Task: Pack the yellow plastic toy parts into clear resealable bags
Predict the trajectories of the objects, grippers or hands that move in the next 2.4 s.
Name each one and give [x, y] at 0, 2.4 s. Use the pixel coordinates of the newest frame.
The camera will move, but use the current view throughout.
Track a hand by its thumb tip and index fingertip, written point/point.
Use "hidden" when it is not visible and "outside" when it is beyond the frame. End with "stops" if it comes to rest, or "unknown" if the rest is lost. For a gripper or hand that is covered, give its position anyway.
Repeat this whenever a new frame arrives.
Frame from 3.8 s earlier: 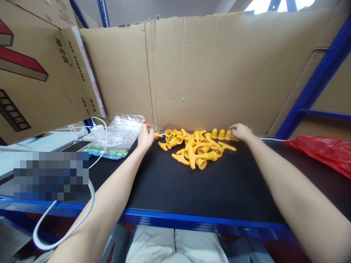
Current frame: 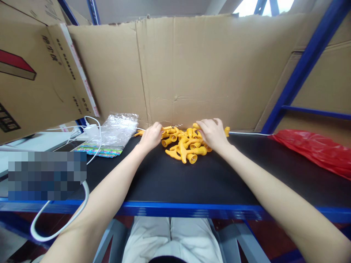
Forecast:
yellow tapered plastic toy part: [166, 131] [144, 131]
yellow cup-shaped toy part: [197, 127] [206, 131]
left hand: [163, 131]/[162, 131] [146, 137]/[150, 135]
right hand: [201, 129]/[196, 123] [208, 133]/[205, 127]

